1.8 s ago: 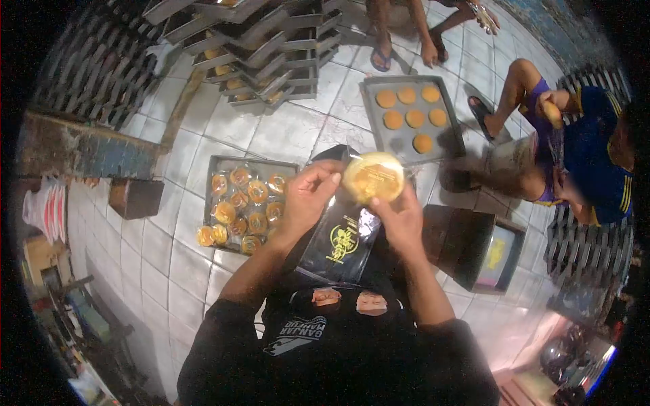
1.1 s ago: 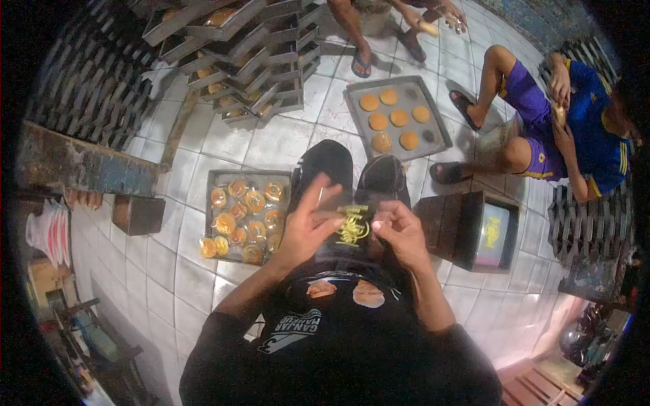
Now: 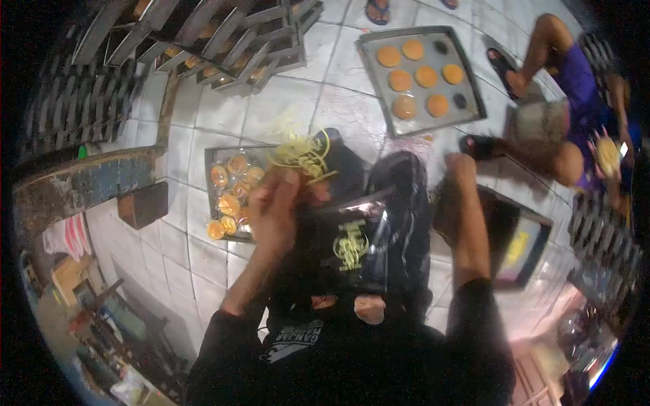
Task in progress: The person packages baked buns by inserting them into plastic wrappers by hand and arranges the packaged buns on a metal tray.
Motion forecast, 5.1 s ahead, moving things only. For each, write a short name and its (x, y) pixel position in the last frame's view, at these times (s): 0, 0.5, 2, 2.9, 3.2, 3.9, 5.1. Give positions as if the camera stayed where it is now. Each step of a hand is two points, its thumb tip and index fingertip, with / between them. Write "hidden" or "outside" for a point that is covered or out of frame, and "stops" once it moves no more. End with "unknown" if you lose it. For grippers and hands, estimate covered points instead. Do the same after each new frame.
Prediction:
round golden bun: (400, 80) (396, 74) (311, 280) (287, 183) (295, 187) (311, 243) (318, 221)
clear wrapper with yellow logo: (302, 157) (291, 187) (322, 264) (304, 195) (294, 218) (321, 232) (320, 217)
left hand: (300, 182)/(306, 184) (281, 193)/(275, 177) (283, 216)/(325, 208) (240, 173)/(289, 147) (248, 177)/(292, 157) (277, 215)/(301, 204) (277, 228)/(291, 231)
right hand: (438, 145)/(442, 145) (395, 77)/(398, 75) (338, 275)/(326, 276) (296, 350)/(299, 344) (289, 290)/(297, 286) (341, 223)/(343, 211) (363, 226)/(366, 242)

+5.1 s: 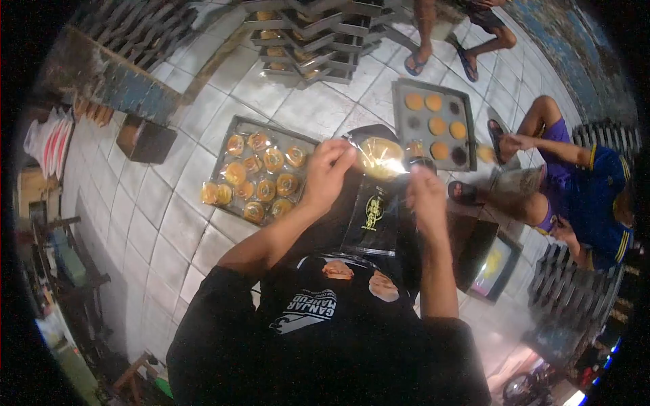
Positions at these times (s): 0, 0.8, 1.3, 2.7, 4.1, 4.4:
round golden bun: (381, 158) (412, 124) stops
round golden bun: (414, 101) (414, 101) (414, 101) (415, 92) (387, 148) (372, 131)
clear wrapper with yellow logo: (381, 158) (412, 124) stops
clear wrapper with yellow logo: (373, 212) (377, 216) (381, 157) (356, 125) (374, 159) (374, 155)
left hand: (351, 152)/(355, 163) (372, 203)/(388, 184) (373, 169)/(376, 172) (352, 118)/(348, 123) (370, 133)/(387, 129) (346, 116)/(381, 118)
right hand: (413, 168)/(409, 185) (419, 202)/(433, 186) (453, 194)/(450, 190) (410, 94)/(419, 95) (387, 181)/(397, 150) (380, 196)/(384, 187)

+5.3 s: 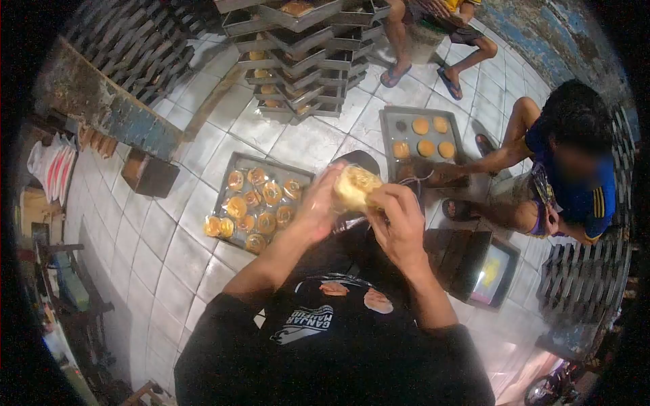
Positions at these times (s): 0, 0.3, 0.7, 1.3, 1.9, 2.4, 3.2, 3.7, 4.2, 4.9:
round golden bun: (356, 188) (361, 191) (360, 175) (418, 123) (396, 115) stops
clear wrapper with yellow logo: (353, 193) (362, 187) (360, 176) (418, 124) (396, 115) stops
left hand: (335, 162)/(358, 164) (348, 155)/(358, 159) (329, 162)/(331, 173) (371, 147)/(371, 137) (379, 171)/(378, 160) (374, 171)/(373, 160) (366, 161)/(361, 149) (285, 259)/(283, 258) (271, 247)/(269, 246) (276, 234)/(275, 235)
right hand: (373, 202)/(382, 186) (383, 168)/(384, 167) (394, 169)/(390, 184) (425, 154)/(432, 147) (408, 170)/(412, 167) (409, 172)/(413, 168) (407, 172)/(409, 168) (408, 215)/(417, 197) (398, 209)/(410, 193) (401, 208)/(412, 196)

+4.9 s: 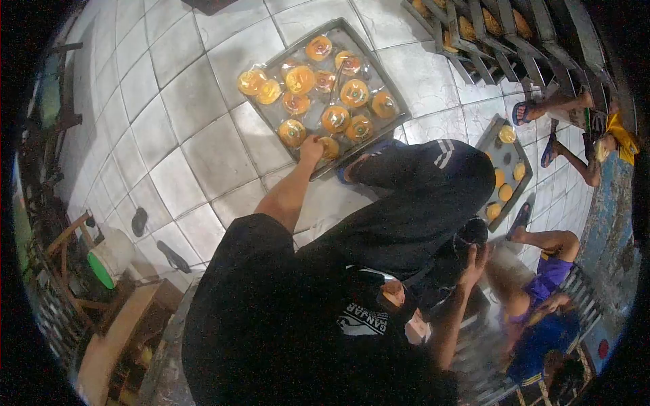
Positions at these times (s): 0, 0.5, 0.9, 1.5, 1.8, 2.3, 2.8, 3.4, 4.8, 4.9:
bun in clear wrapper: (327, 148) (325, 149) (325, 148) (332, 145) (324, 147) (318, 137) (328, 92) (341, 38) stops
bun in clear wrapper: (292, 132) (292, 132) (292, 132) (292, 132) (292, 132) (292, 132) (292, 132) (294, 133) (318, 150) (318, 150)
left hand: (322, 139)/(318, 137) (327, 170)/(326, 168) (319, 152)/(314, 150) (329, 155)/(328, 158) (313, 151)/(321, 154) (312, 143)/(317, 141) (348, 105)/(340, 106) (298, 125)/(294, 125) (273, 105)/(273, 103) (285, 104)/(285, 102)

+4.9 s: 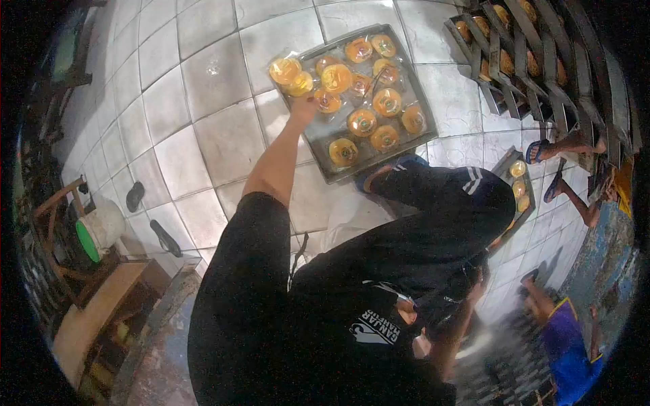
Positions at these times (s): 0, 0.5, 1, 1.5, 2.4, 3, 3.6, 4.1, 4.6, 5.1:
bun in clear wrapper: (326, 99) (341, 111) (341, 112) (341, 112) (341, 114) (350, 98) stops
bun in clear wrapper: (336, 78) (336, 78) (352, 79) (356, 75) (309, 97) stops
left hand: (317, 100)/(317, 98) (327, 109)/(323, 110) (341, 96)/(342, 96) (368, 98)/(374, 80) (351, 144)/(346, 133) (357, 140)/(353, 123) (314, 145)/(304, 134) (427, 153)/(425, 140) (500, 269)/(511, 259) (501, 265)/(511, 256)
right hand: (479, 271)/(481, 262) (478, 269)/(480, 263) (477, 271)/(480, 262) (479, 270)/(481, 259) (480, 268)/(481, 263) (482, 267)/(484, 264) (488, 287)/(492, 280) (493, 306)/(501, 300) (472, 306)/(477, 303) (480, 271)/(484, 265)

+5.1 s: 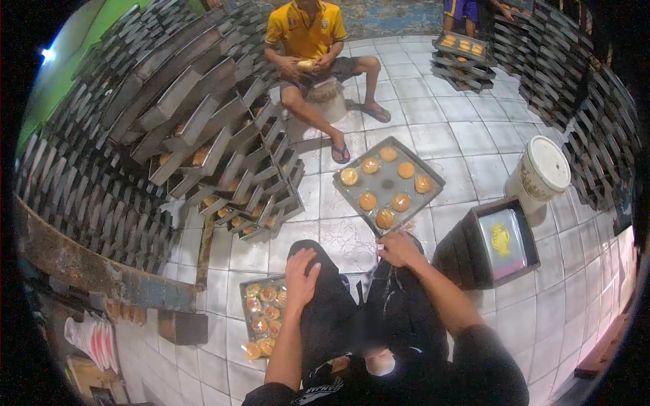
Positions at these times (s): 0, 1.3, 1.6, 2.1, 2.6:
left hand: (319, 265)/(314, 254) (316, 264)/(313, 255) (315, 260)/(314, 250) outside outside

